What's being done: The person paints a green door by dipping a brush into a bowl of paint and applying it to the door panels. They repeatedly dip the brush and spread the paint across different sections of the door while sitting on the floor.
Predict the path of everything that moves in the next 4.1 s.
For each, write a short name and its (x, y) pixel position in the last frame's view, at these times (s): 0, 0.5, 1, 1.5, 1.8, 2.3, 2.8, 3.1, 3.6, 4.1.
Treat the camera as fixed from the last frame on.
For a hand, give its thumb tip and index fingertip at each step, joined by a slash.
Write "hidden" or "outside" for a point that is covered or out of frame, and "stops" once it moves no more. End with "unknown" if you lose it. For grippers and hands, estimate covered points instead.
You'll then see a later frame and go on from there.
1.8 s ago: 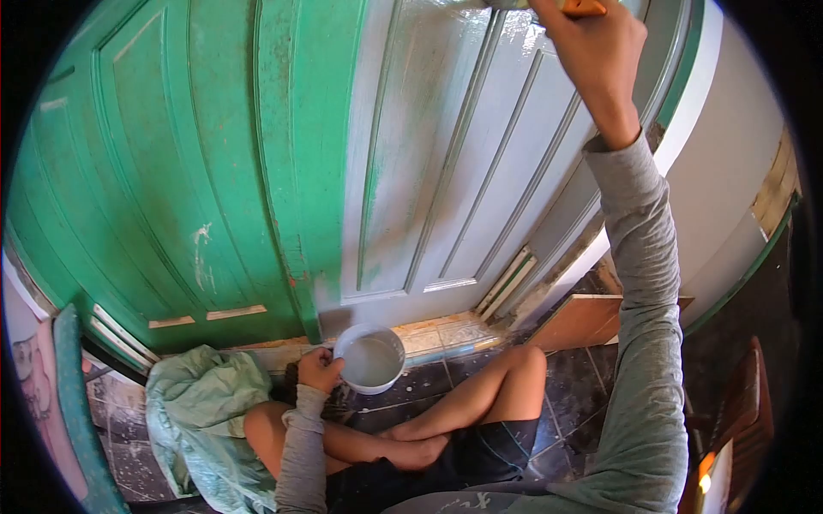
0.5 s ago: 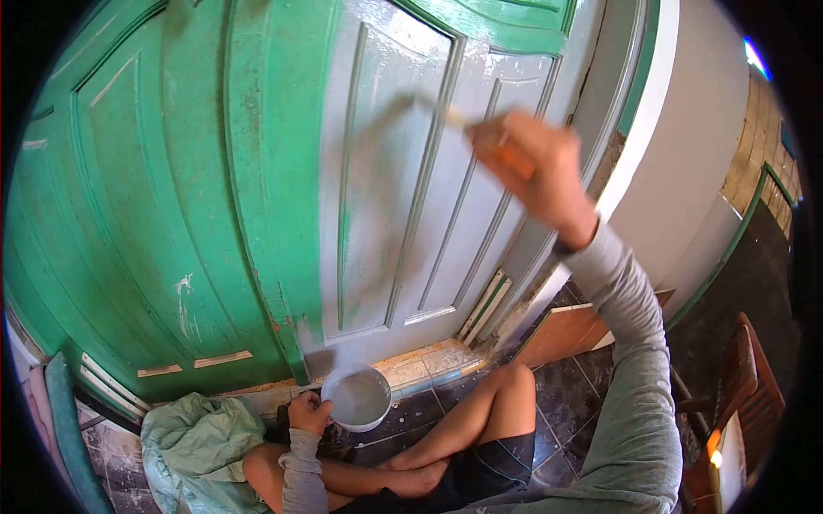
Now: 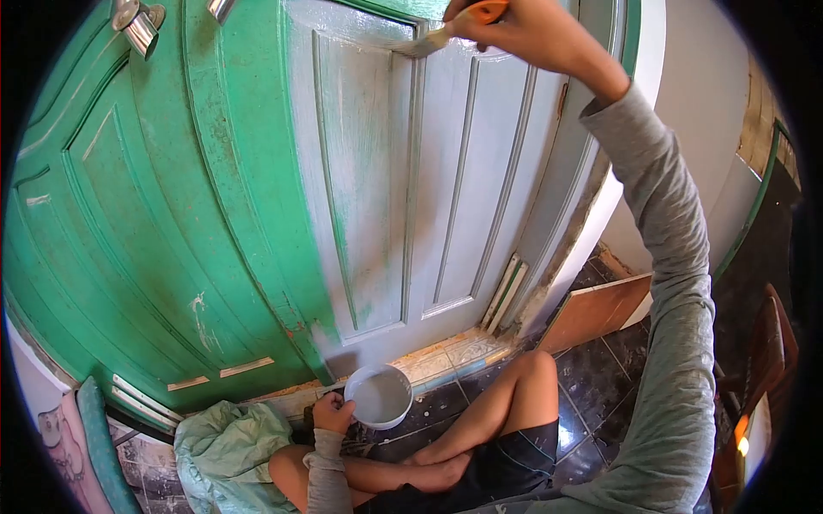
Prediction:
paintbrush with orange handle: (446, 33) (421, 184) (414, 199) (459, 123) (409, 334) (433, 360) (411, 409) (431, 381) (411, 395) (444, 385)
white plastic paint bowl: (378, 396) (375, 396) (378, 395) (383, 400) (381, 404) (394, 400) stops
left hand: (349, 404)/(345, 407) (347, 402)/(343, 405) (350, 403)/(347, 407) (354, 408)/(350, 410) (355, 410)/(350, 414) (369, 407)/(364, 409) (374, 407)/(368, 412) (374, 407)/(367, 412) (375, 409)/(368, 414) (372, 402)/(367, 407)
right hand: (455, 27)/(459, 19) (436, 194)/(434, 184) (433, 231)/(429, 228) (448, 136)/(447, 122) (417, 344)/(412, 336) (440, 364)/(433, 358) (419, 412)/(417, 406) (435, 382)/(433, 377) (416, 399)/(414, 392) (450, 387)/(450, 381)

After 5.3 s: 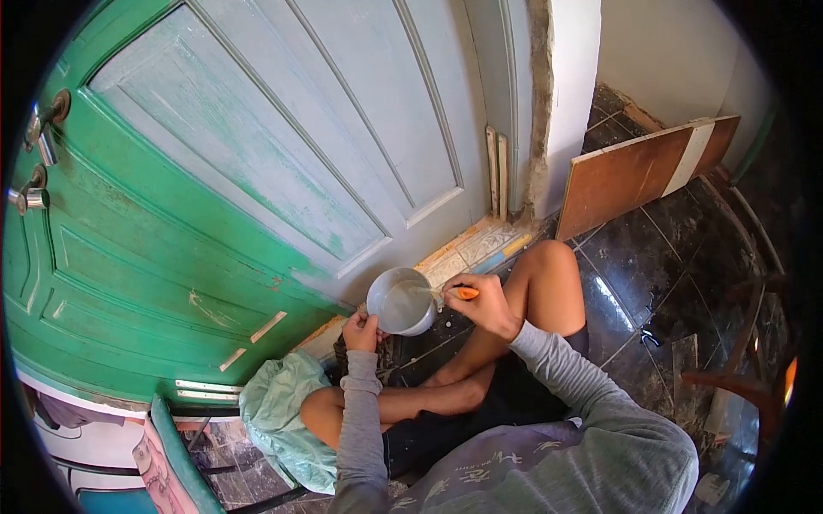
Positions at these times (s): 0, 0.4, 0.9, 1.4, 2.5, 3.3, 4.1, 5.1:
paintbrush with orange handle: (445, 293) (447, 288) (441, 295) (433, 292) (424, 294) (318, 169) (380, 246) (335, 189)
white plastic paint bowl: (401, 302) (400, 299) (394, 301) (389, 303) (379, 306) (365, 314) (366, 323) (365, 325)
left hand: (374, 315)/(374, 318) (374, 314)/(373, 319) (369, 315)/(368, 318) (363, 318)/(363, 322) (354, 320)/(353, 325) (339, 329)/(339, 333) (340, 337)/(341, 343) (339, 339)/(340, 345)
right hand: (448, 295)/(450, 288) (450, 289)/(453, 283) (444, 292)/(448, 290) (437, 294)/(441, 293) (431, 293)/(432, 294) (329, 168)/(336, 168) (383, 237)/(390, 242) (341, 180)/(350, 188)

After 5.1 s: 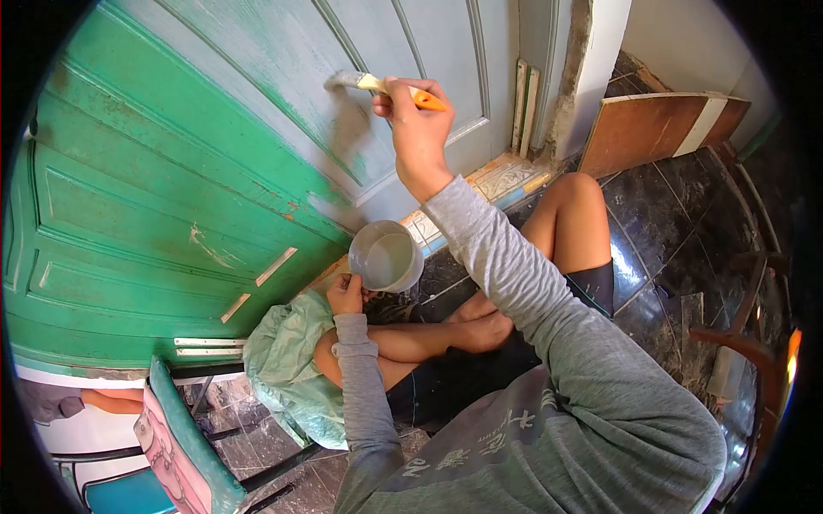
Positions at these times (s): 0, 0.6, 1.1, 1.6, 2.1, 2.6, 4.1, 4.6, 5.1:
paintbrush with orange handle: (383, 87) (357, 70) (379, 96) (361, 86) outside hidden outside (413, 259) (417, 261)
white plastic paint bowl: (386, 257) (385, 257) (383, 257) (379, 256) (383, 255) (380, 256) (389, 258) (406, 259) (410, 258)
left hand: (357, 273)/(358, 280) (357, 275)/(358, 281) (357, 273)/(357, 279) (353, 272)/(355, 279) (356, 272)/(356, 279) (355, 273)/(356, 280) (366, 276)/(366, 283) (384, 275)/(381, 283) (388, 274)/(384, 281)
right hand: (392, 78)/(399, 87) (362, 61)/(373, 66) (388, 89)/(397, 93) (374, 79)/(383, 89) unknown

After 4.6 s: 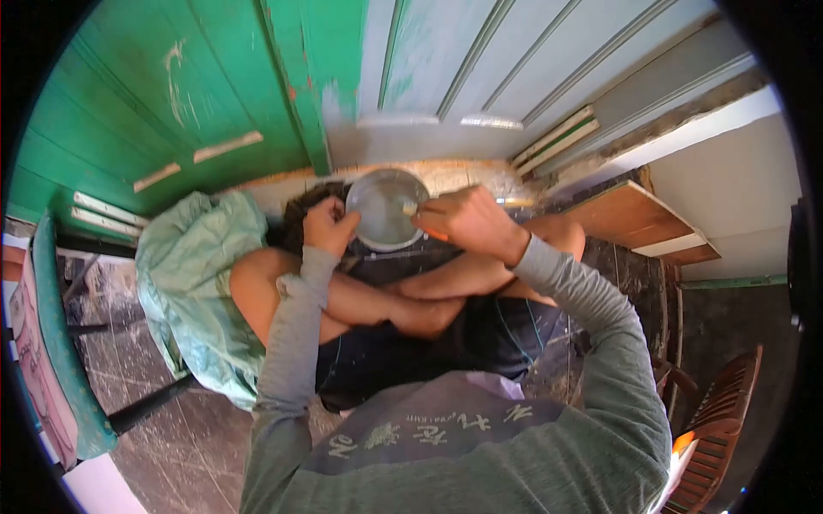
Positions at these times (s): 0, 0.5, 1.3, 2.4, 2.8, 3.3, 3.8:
paintbrush with orange handle: (417, 216) (409, 219) (453, 201) (488, 182) (488, 176) (483, 176) (484, 165)
white plastic paint bowl: (387, 209) (389, 209) (390, 207) (395, 180) (391, 177) (385, 172) (381, 170)
left hand: (356, 214)/(346, 221) (357, 215)/(347, 220) (356, 214)/(348, 219) (358, 182)/(350, 186) (353, 177)/(346, 182) (345, 172)/(340, 179) (339, 172)/(333, 177)
right hand: (433, 227)/(435, 222) (422, 224)/(419, 217) (457, 202)/(459, 198) (502, 180)/(501, 182) (503, 174)/(503, 175) (497, 172)/(497, 173) (497, 164)/(500, 167)

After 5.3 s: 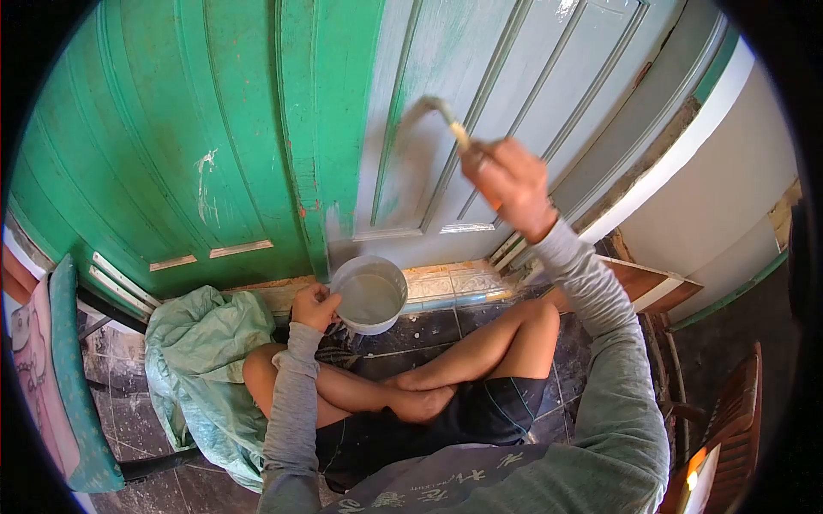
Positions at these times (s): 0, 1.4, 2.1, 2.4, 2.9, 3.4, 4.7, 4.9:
paintbrush with orange handle: (463, 139) (413, 295) (420, 285) (473, 241) (500, 232) (502, 184) (548, 1) outside
white plastic paint bowl: (368, 294) (381, 293) (386, 292) (396, 283) (412, 269) (394, 248) (381, 261) (381, 259)
left hand: (337, 296)/(332, 300) (350, 291)/(343, 296) (355, 291)/(348, 296) (362, 279)/(354, 283) (373, 256)/(364, 261) (344, 229)/(339, 237) (335, 246)/(329, 252) (338, 244)/(332, 252)
right hand: (469, 178)/(469, 170) (426, 301)/(425, 296) (426, 287)/(424, 280) (486, 232)/(485, 233) (518, 226)/(517, 227) (522, 184)/(518, 180) (545, 8)/outside outside

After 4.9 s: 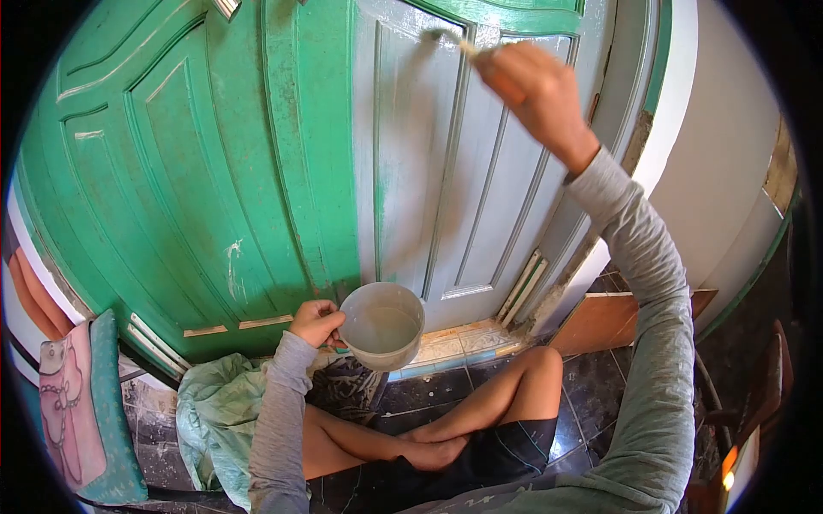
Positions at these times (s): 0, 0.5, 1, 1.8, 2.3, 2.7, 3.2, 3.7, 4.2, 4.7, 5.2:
paintbrush with orange handle: (473, 54) (480, 40) (466, 49) (427, 272) (414, 331) (442, 286) (469, 260) (472, 259) (476, 257) (483, 234) (425, 124)
white plastic paint bowl: (381, 325) (383, 325) (382, 326) (387, 326) (400, 334) (402, 328) (395, 303) (396, 301) (395, 299) (390, 298) (390, 314)
left hand: (344, 315)/(340, 321) (344, 315)/(340, 321) (344, 316)/(340, 321) (351, 317)/(345, 320) (368, 321)/(365, 325) (368, 318)/(361, 321) (356, 288)/(351, 294) (355, 286)/(349, 292) (355, 284)/(349, 290) (348, 282)/(344, 289) (349, 301)/(345, 307)
right hand: (480, 80)/(479, 69) (484, 52)/(484, 41) (474, 56)/(471, 46) (436, 276)/(434, 267) (424, 331)/(419, 325) (449, 275)/(452, 272) (474, 254)/(478, 252) (479, 250)/(482, 251) (484, 247)/(486, 247) (499, 223)/(496, 228) (444, 152)/(442, 147)

